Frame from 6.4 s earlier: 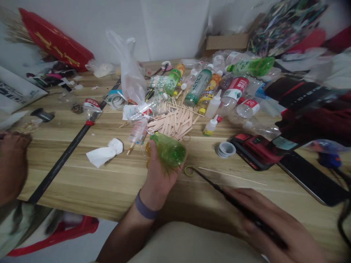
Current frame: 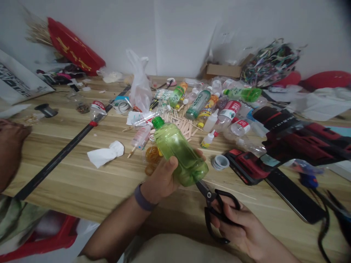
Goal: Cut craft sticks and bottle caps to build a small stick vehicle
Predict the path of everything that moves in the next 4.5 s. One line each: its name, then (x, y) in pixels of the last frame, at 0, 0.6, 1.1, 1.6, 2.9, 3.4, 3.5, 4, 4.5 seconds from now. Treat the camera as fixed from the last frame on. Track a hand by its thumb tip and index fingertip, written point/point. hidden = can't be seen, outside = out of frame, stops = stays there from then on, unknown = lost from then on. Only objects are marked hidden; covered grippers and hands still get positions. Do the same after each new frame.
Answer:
green plastic bottle with green cap: (180, 151) (179, 149) (178, 148) (168, 143) (176, 145) (181, 148) (183, 149) (190, 153) (189, 148)
black scissors: (216, 207) (218, 190) (213, 201) (214, 198) (232, 195) (225, 192) (228, 191) (222, 210) (213, 207)
right hand: (226, 207)/(216, 213) (225, 200)/(209, 184) (223, 199)/(214, 212) (213, 202)/(204, 192) (227, 195)/(214, 182) (238, 203)/(217, 184) (239, 200)/(215, 183) (233, 209)/(222, 218) (219, 213)/(203, 213)

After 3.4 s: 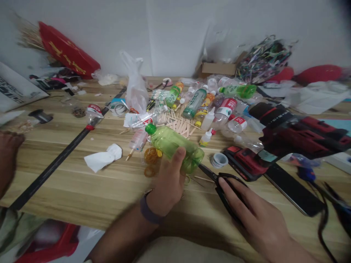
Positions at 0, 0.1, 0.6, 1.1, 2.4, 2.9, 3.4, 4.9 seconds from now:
green plastic bottle with green cap: (179, 148) (180, 149) (188, 153) (186, 148) (184, 149) (174, 150) (177, 148) hidden
black scissors: (225, 190) (227, 189) (222, 209) (213, 206) (220, 203) (220, 195) (220, 196) (222, 182)
right hand: (238, 200)/(217, 182) (239, 197)/(215, 181) (233, 207)/(222, 217) (219, 212)/(204, 213) (228, 201)/(219, 210) (228, 198)/(210, 183) (223, 201)/(212, 185) (234, 191)/(211, 178)

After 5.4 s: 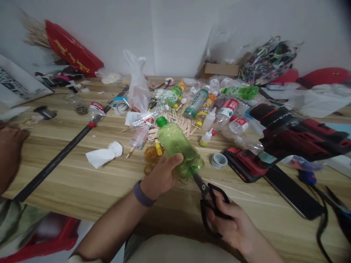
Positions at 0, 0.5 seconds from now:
green plastic bottle with green cap: (179, 148) (152, 126)
black scissors: (210, 200) (218, 195)
left hand: (182, 153)/(188, 150) (137, 117)/(150, 116)
right hand: (218, 196)/(208, 207) (218, 200)/(209, 194)

